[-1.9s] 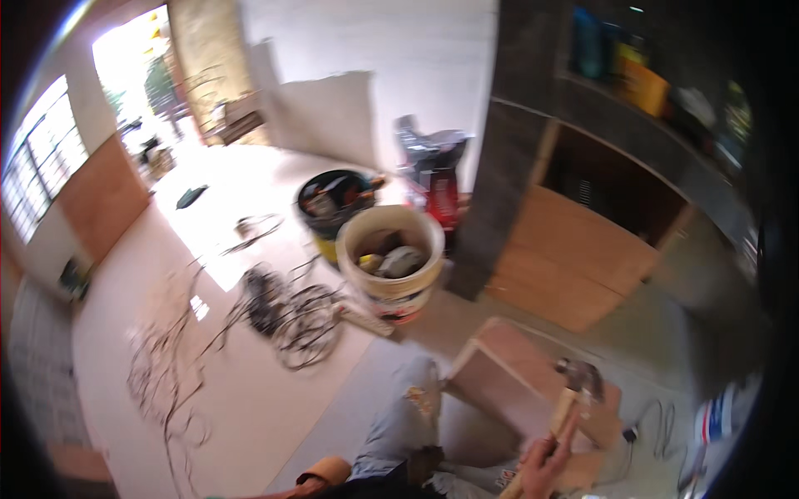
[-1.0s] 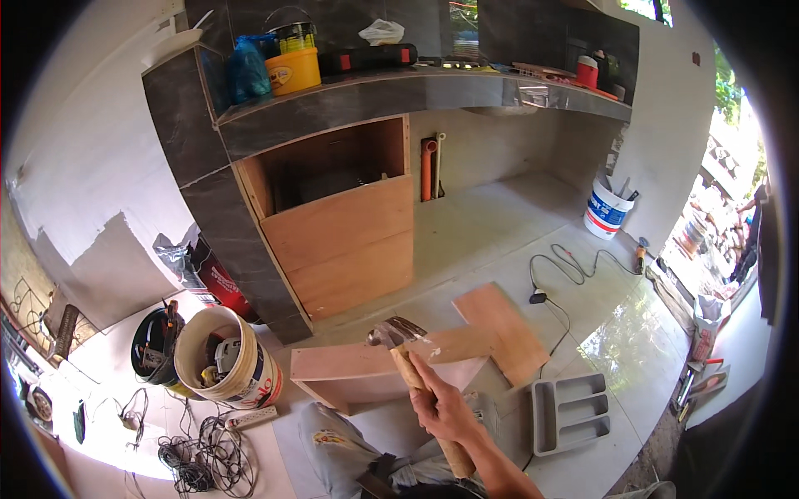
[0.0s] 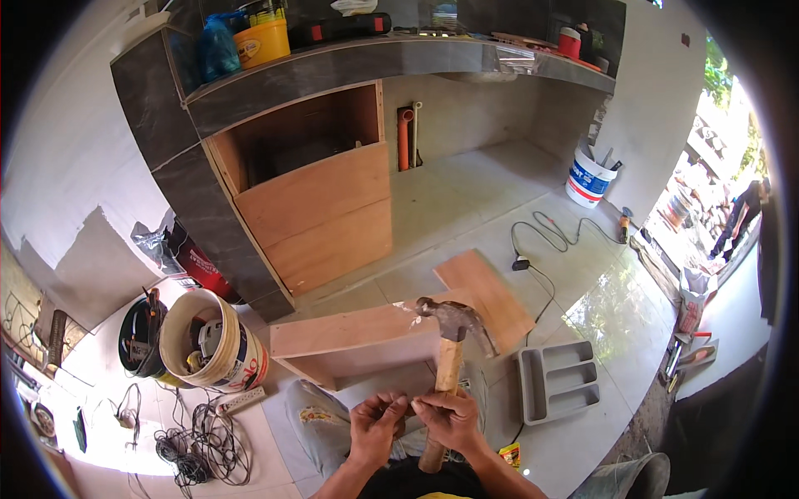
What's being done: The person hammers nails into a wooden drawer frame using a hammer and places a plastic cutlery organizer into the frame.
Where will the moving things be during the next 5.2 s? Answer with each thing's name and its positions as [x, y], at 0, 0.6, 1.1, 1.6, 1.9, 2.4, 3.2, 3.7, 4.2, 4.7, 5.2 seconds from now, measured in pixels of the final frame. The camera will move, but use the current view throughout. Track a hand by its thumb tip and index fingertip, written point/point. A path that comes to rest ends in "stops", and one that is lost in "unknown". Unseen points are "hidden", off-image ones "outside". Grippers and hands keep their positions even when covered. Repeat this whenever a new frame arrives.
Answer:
claw hammer with wooden handle: [447, 364] [459, 382] [556, 353] [569, 360] [555, 353] [486, 276] [486, 288] [474, 301] [464, 314] [461, 322] [458, 320]
small metal nail: [409, 402] [429, 409] [407, 287] [408, 290] [405, 293] [406, 293] [411, 296] stops
left hand: [400, 401]/[405, 400] [426, 421]/[424, 417] [409, 292]/[407, 288] [412, 292]/[409, 288] [413, 294]/[410, 290] [413, 296]/[411, 294] [416, 301]/[416, 295] [415, 299]/[414, 295] [388, 293]/[400, 283] stops
right hand: [415, 409]/[418, 400] [436, 417]/[440, 401] [520, 400]/[581, 344] [528, 415]/[601, 356] [520, 412]/[588, 349] [500, 325]/[512, 262] [495, 326]/[500, 272] [479, 340]/[483, 290] [483, 343]/[495, 291] [482, 341]/[494, 297] [471, 345]/[475, 317]

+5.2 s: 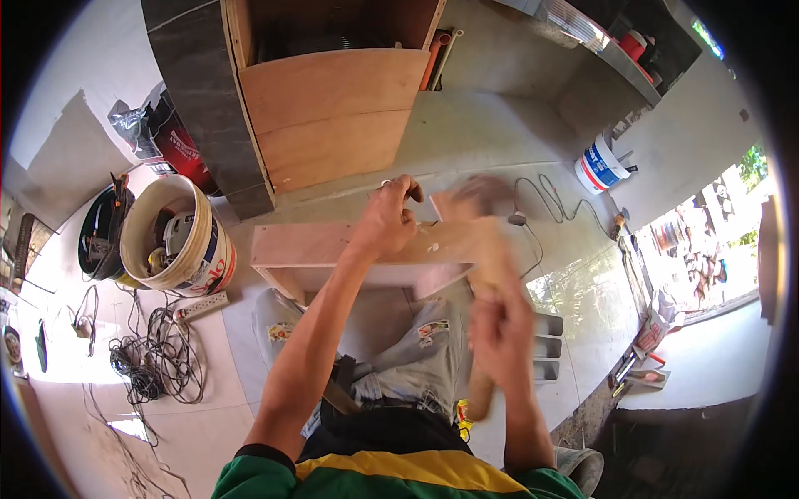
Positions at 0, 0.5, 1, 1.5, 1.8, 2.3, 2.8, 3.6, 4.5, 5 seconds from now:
claw hammer with wooden handle: [488, 262] [468, 272] [469, 273] [472, 272] [529, 307] [500, 350] [494, 353] [495, 347] [553, 238] [562, 238]
small metal nail: hidden hidden hidden hidden hidden hidden [481, 199] [469, 207] [466, 212] [466, 214]
left hand: [400, 210]/[411, 198] [393, 209]/[403, 197] [394, 211]/[402, 197] [398, 206]/[401, 195] [399, 188]/[414, 173] [466, 194]/[462, 188] [474, 203]/[468, 199] [469, 209]/[462, 204] [469, 218]/[463, 211] [464, 217]/[462, 212]
right hand: [498, 294]/[505, 263] [479, 296]/[493, 256] [475, 292]/[488, 246] [474, 281]/[490, 234] [517, 331]/[540, 297] [492, 368]/[511, 338] [485, 369]/[510, 339] [487, 367]/[505, 336] [556, 260]/[562, 213] [569, 266]/[579, 216]

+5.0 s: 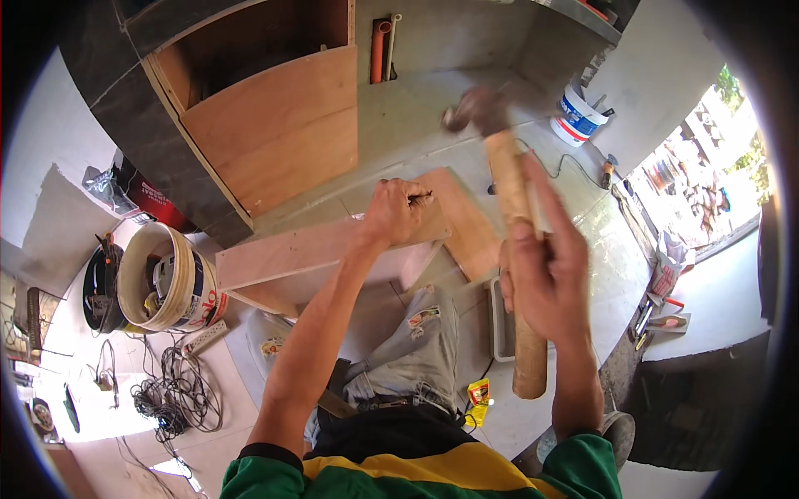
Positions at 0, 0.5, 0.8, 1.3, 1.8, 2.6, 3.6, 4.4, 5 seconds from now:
claw hammer with wooden handle: [513, 200] [532, 197] [485, 239] [465, 243] [461, 238] [606, 161] [506, 314] [465, 344] [465, 359]
wooden drawer frame: [331, 262] [331, 262] [331, 262] [331, 262] [331, 262] [331, 262] [351, 253] [321, 261] [334, 220]
left hand: [426, 199]/[425, 194] [395, 184]/[404, 169] [394, 187]/[406, 172] [395, 188]/[405, 174] [391, 191]/[404, 177] [392, 191]/[402, 176] [332, 261]/[308, 207] [271, 299]/[268, 293] [275, 273]/[270, 273]
right hand: [526, 231]/[530, 171] [545, 224]/[558, 162] [530, 222]/[542, 172] [531, 230]/[539, 183] [514, 240]/[514, 195] [578, 237]/[600, 176] [494, 314]/[492, 317] [457, 343]/[468, 347] [448, 358]/[459, 352]

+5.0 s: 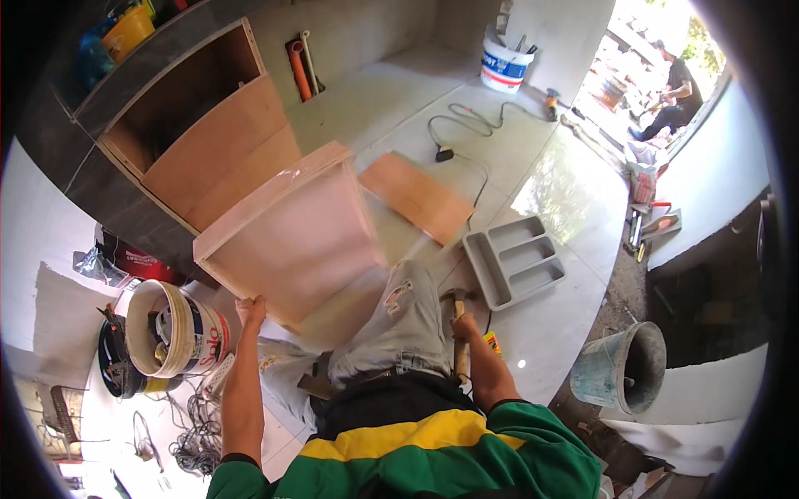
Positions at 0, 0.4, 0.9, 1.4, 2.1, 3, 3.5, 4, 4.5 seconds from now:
claw hammer with wooden handle: [459, 324] [457, 323] [453, 321] [436, 339] stops
wooden drawer frame: [297, 240] [315, 245] [322, 294] [332, 294] [321, 282] stops
gray plastic cutlery organizer: [513, 261] [513, 261] [513, 261] [512, 267] [494, 213] [358, 284] [337, 294] [336, 305] [335, 305]
left hand: [259, 302]/[255, 304] [260, 286]/[253, 284] [267, 304]/[266, 308] [275, 314]/[271, 316] [278, 318]/[262, 305] [329, 332]/[329, 330] [300, 335]/[302, 334] [290, 327]/[287, 341] [286, 328]/[277, 328]
right hand: [446, 330]/[455, 321] [447, 331]/[453, 329] [451, 342]/[463, 339] [512, 301]/[513, 307] [517, 262]/[509, 269] [389, 334]/[393, 328] [373, 335]/[380, 323] [402, 302]/[405, 292] [403, 300]/[407, 299]

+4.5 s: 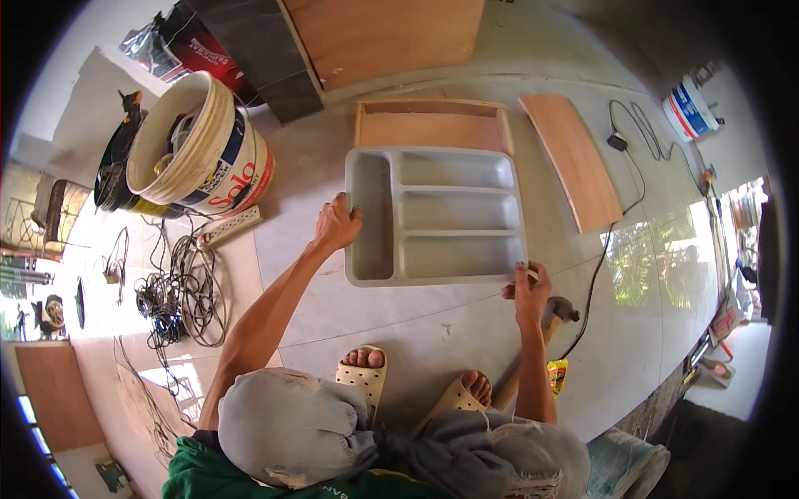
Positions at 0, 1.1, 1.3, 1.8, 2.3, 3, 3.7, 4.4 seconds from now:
right hand: [521, 266]/[522, 266] [528, 226]/[533, 252] stops

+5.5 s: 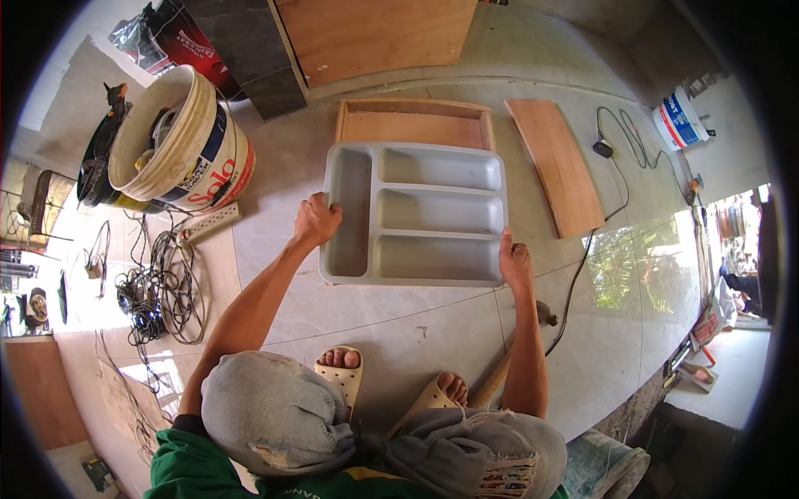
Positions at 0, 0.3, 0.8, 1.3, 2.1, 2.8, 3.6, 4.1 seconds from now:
wooden drawer frame: [415, 178] [415, 178] [415, 178] [415, 178] [427, 184] [433, 175] [420, 181] [413, 185]
gray plastic cutlery organizer: [415, 215] [415, 214] [416, 216] [420, 211] [457, 202] [466, 200] [469, 205] [472, 202]
left hand: [334, 206]/[325, 203] [335, 206]/[327, 205] [342, 201]/[329, 212] [324, 202]/[329, 223] [342, 282]/[339, 258] [372, 271]/[358, 264] [365, 275]/[352, 265] [365, 277]/[350, 267]
right hand: [506, 228]/[507, 257] [506, 228]/[509, 255] [505, 229]/[509, 250] [511, 230]/[519, 239] [521, 261]/[537, 256] [522, 241]/[543, 243] [528, 241]/[543, 245] [534, 244]/[552, 234]

